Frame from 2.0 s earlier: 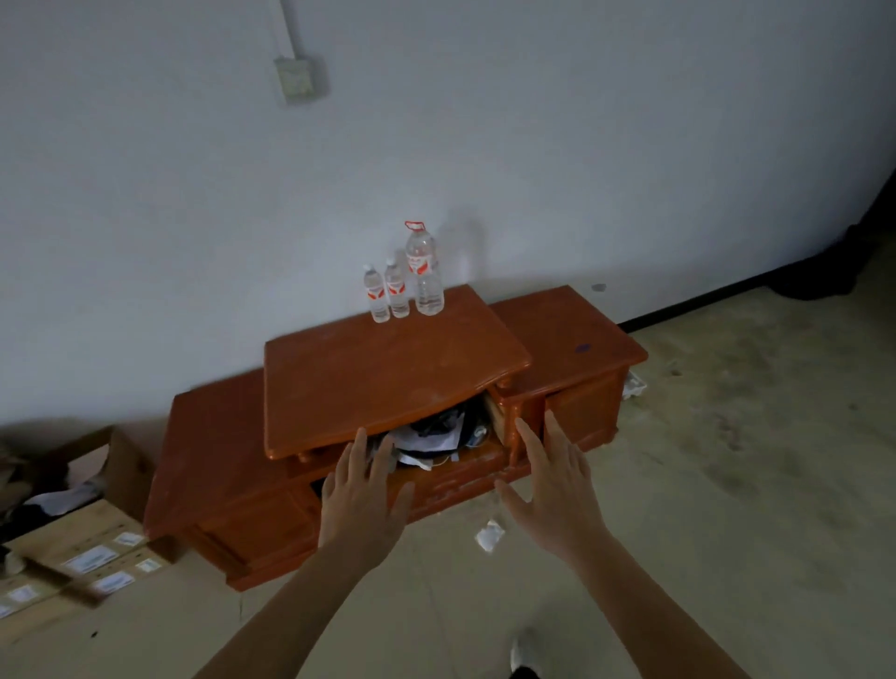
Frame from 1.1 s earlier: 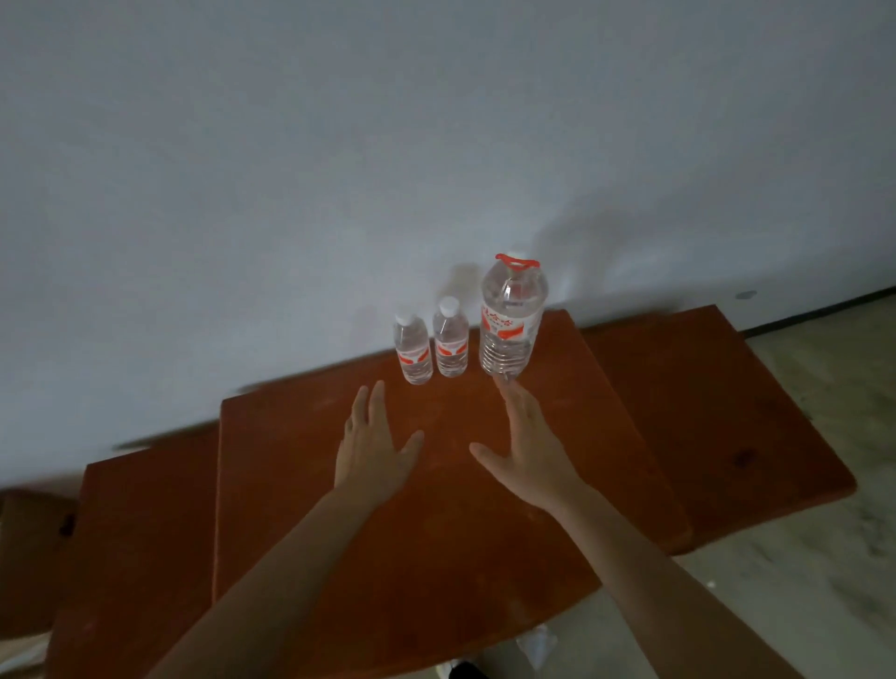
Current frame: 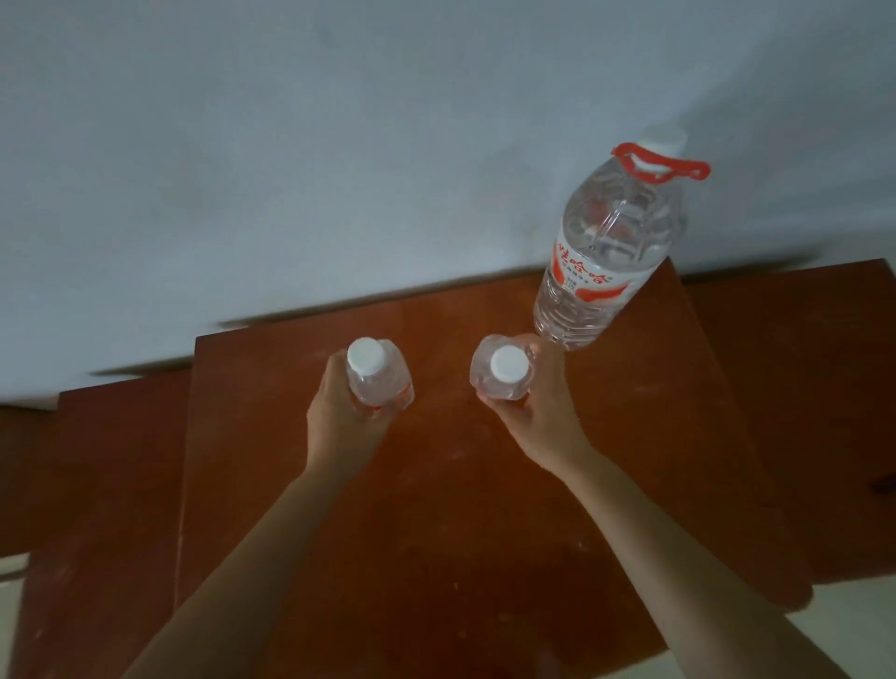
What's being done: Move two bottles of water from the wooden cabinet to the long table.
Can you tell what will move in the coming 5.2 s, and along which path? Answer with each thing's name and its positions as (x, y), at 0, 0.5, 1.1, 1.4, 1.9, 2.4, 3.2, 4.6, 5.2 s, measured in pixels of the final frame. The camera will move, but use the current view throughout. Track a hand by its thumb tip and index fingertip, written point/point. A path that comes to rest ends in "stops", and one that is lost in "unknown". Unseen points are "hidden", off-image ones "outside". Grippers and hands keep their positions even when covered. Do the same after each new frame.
small clear water bottle: (378, 375) (291, 561) hidden hidden hidden hidden hidden hidden hidden
small clear water bottle: (500, 368) (468, 499) hidden hidden hidden hidden hidden hidden hidden
left hand: (408, 396)/(365, 353) (310, 621)/(249, 555) unknown
right hand: (479, 396)/(508, 345) (458, 565)/(468, 473) unknown

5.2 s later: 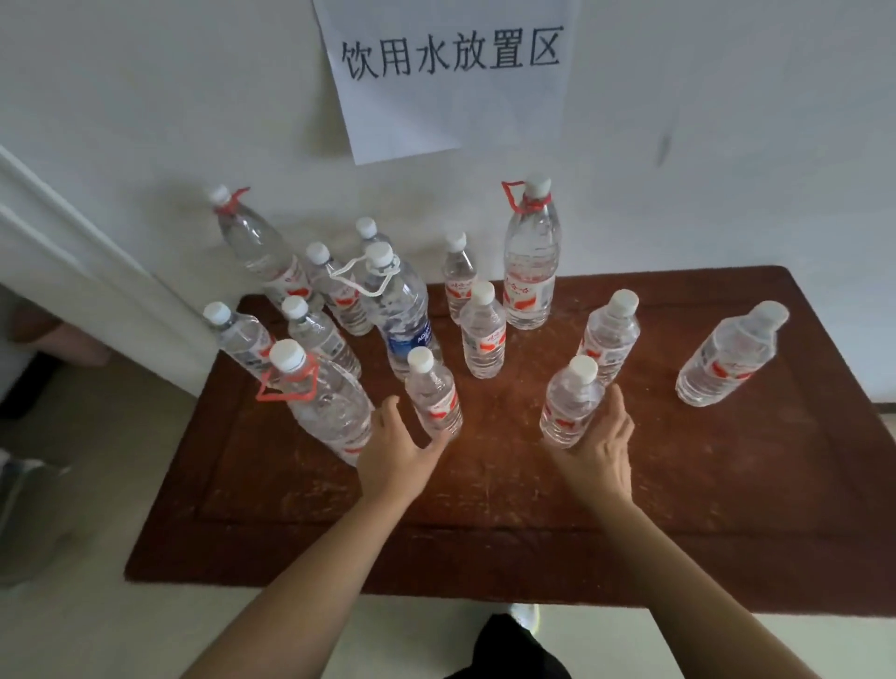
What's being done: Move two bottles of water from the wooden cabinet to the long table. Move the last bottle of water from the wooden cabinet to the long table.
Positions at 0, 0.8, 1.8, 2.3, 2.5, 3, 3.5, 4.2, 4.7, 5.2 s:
right hand: (539, 443)/(610, 388) outside unknown

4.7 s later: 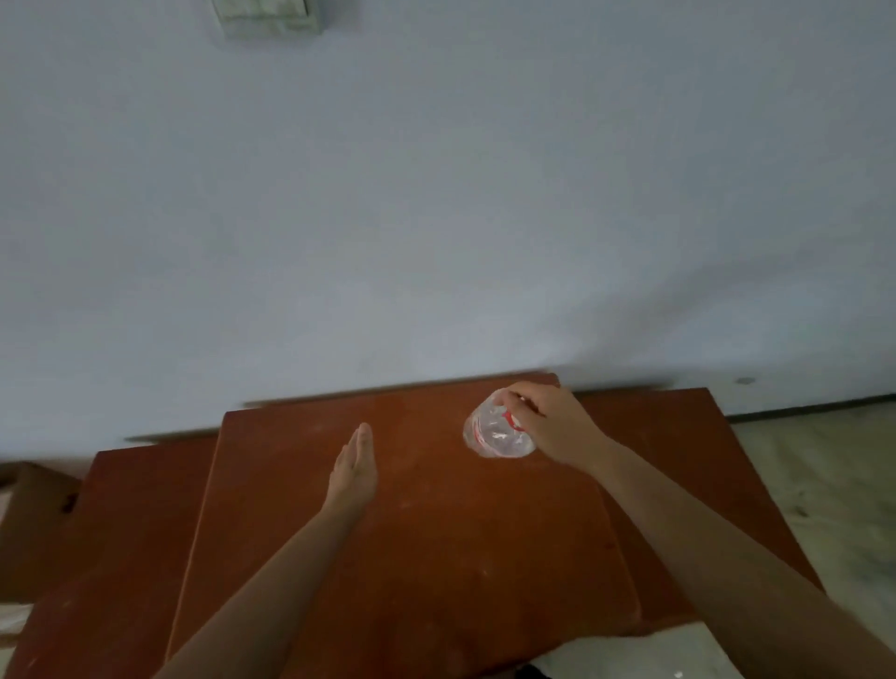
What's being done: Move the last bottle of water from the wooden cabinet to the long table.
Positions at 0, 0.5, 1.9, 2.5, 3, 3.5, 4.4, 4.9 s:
large water bottle with red handle: (500, 424) (527, 472) (459, 437) (161, 575) outside hidden hidden hidden
left hand: (367, 426)/(361, 423) (470, 445)/(458, 463) (424, 397)/(376, 412) outside unknown
right hand: (506, 395)/(494, 405) (557, 447)/(568, 426) (573, 423)/(588, 412) (287, 501)/(317, 463) unknown

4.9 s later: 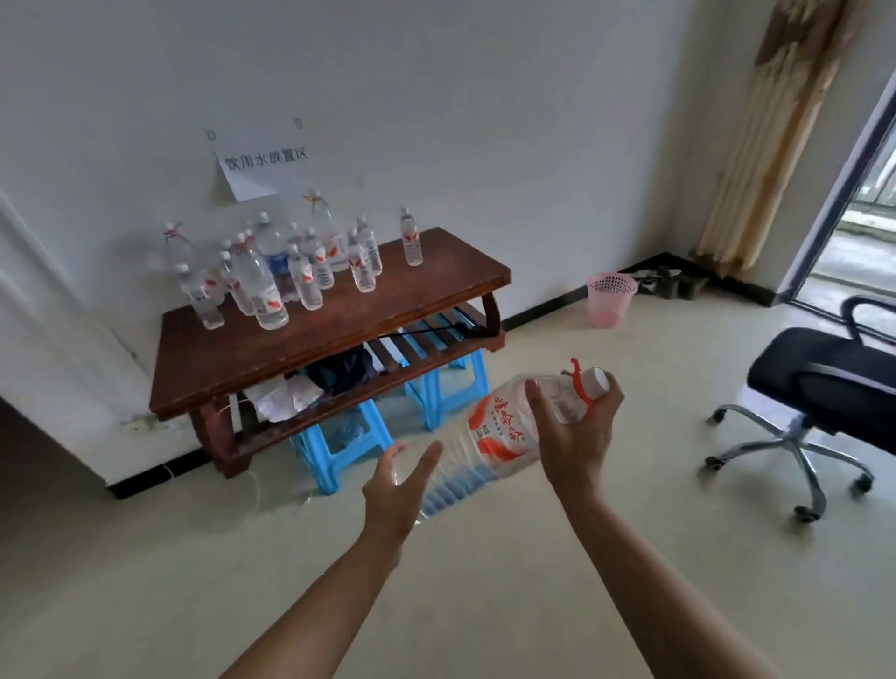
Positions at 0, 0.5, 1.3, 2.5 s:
large water bottle with red handle: (490, 438) (388, 285) (433, 210) (393, 201)
left hand: (437, 443)/(411, 438) (360, 292)/(352, 304) (412, 217)/(417, 231) (391, 210)/(399, 218)
right hand: (532, 385)/(587, 370) (391, 254)/(435, 238) (437, 183)/(460, 171) (384, 185)/(392, 167)

